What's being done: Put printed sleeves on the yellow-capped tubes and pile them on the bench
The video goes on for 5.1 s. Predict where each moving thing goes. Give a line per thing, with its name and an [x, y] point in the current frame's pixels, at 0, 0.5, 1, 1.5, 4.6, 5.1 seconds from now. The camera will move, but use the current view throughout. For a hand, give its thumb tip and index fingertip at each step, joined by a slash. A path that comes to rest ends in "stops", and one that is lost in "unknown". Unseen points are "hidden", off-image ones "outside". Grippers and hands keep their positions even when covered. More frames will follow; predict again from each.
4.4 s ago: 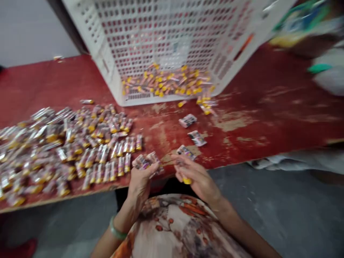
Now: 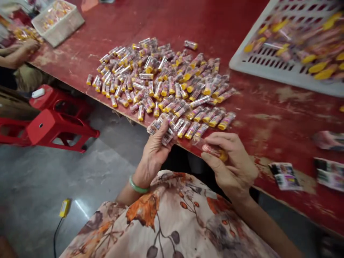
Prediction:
stack of printed sleeves: [161, 130] [169, 137] [195, 135] [238, 135] [244, 96] [271, 109]
yellow-capped clear tube: [211, 149] [191, 144] [225, 157] [264, 157] hidden hidden
left hand: [166, 118]/[165, 117] [184, 132]/[181, 123] [218, 141]/[208, 134] [270, 150]/[256, 141] [268, 116]/[250, 106] unknown

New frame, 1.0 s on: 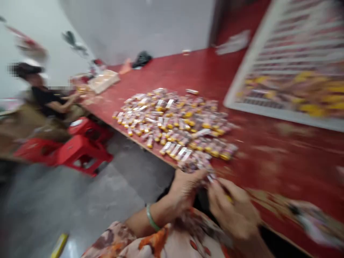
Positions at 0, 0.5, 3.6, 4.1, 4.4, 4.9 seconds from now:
stack of printed sleeves: [191, 164] [231, 169] [231, 136] [255, 148] [273, 157] [314, 178]
yellow-capped clear tube: [219, 188] [257, 193] hidden hidden hidden hidden
left hand: [208, 171]/[203, 165] [260, 185]/[251, 176] [257, 154]/[242, 144] unknown
right hand: [210, 194]/[210, 188] [265, 208]/[273, 192] [317, 174]/[312, 171] outside unknown

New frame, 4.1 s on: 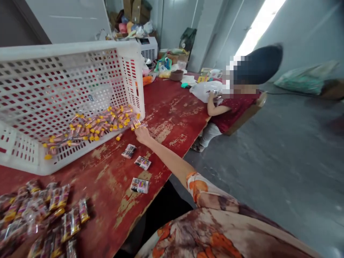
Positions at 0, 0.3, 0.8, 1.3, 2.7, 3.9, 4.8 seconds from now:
stack of printed sleeves: [67, 231] [80, 222] [101, 210] [103, 213] [104, 221] [108, 220] [110, 224]
yellow-capped clear tube: [138, 126] [141, 135] [127, 188] [127, 189] [136, 219] [127, 213] [123, 212]
right hand: [132, 137]/[134, 132] [139, 135]/[134, 136] [116, 209]/[126, 192] [123, 202]/[126, 194] [138, 222]/[130, 220] [133, 225]/[127, 216] [138, 215]/[129, 217]

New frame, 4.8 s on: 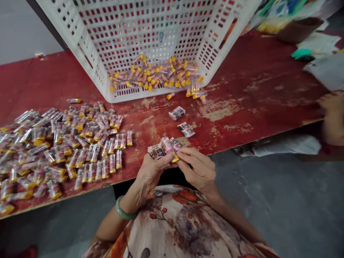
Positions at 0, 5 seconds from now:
stack of printed sleeves: [157, 152] [82, 205]
yellow-capped clear tube: [170, 150] [117, 179]
left hand: [175, 155]/[173, 149] [93, 191]/[104, 190]
right hand: [181, 160]/[177, 156] [117, 179]/[122, 180]

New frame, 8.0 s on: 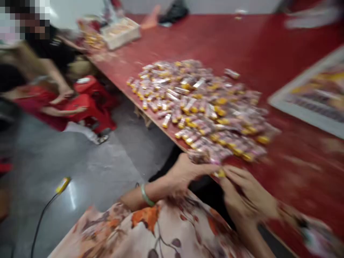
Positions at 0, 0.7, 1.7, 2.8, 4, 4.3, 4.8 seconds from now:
stack of printed sleeves: [199, 156] [252, 160] [261, 161] [286, 174] [252, 159] [253, 160] [277, 165]
yellow-capped clear tube: [217, 165] [257, 170] [266, 171] [284, 139] stops
yellow-capped clear tube: hidden hidden hidden outside [312, 205] [321, 207] [301, 198]
left hand: [226, 172]/[216, 166] [282, 176]/[264, 174] [292, 183]/[285, 177] [307, 190]/[302, 180] [283, 162]/[264, 155] [280, 166]/[262, 158] [313, 186]/[289, 172]
right hand: [224, 177]/[223, 173] [291, 178]/[275, 174] [287, 179]/[288, 171] outside [322, 212]/[324, 202] [318, 212]/[335, 208] [298, 211]/[327, 212]

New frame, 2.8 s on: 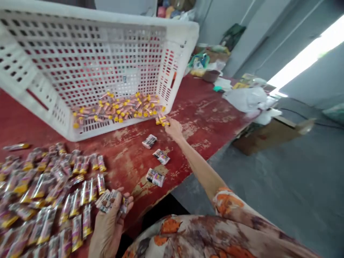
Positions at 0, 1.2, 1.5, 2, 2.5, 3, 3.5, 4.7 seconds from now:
stack of printed sleeves: [112, 203] [79, 244] [81, 243] [92, 223] [124, 193] [128, 198] [120, 211] [103, 212]
yellow-capped clear tube: [166, 123] [126, 215] [122, 221] [121, 217] [149, 197] [152, 199] [137, 205] [117, 202]
yellow-capped clear tube: hidden [179, 146] [179, 146] [179, 146] [192, 142] [173, 201] [163, 205] [142, 212]
left hand: [125, 195]/[120, 191] [86, 226]/[89, 216] [89, 229]/[90, 220] [113, 208]/[106, 206] [138, 189]/[131, 188] [147, 196]/[142, 192] [140, 209]/[137, 201] [118, 206]/[118, 201]
right hand: [165, 126]/[165, 124] [129, 213]/[125, 205] [126, 224]/[122, 216] [132, 220]/[129, 212] [189, 146]/[188, 145] [157, 208]/[159, 202] [146, 213]/[145, 209] [129, 211]/[122, 207]

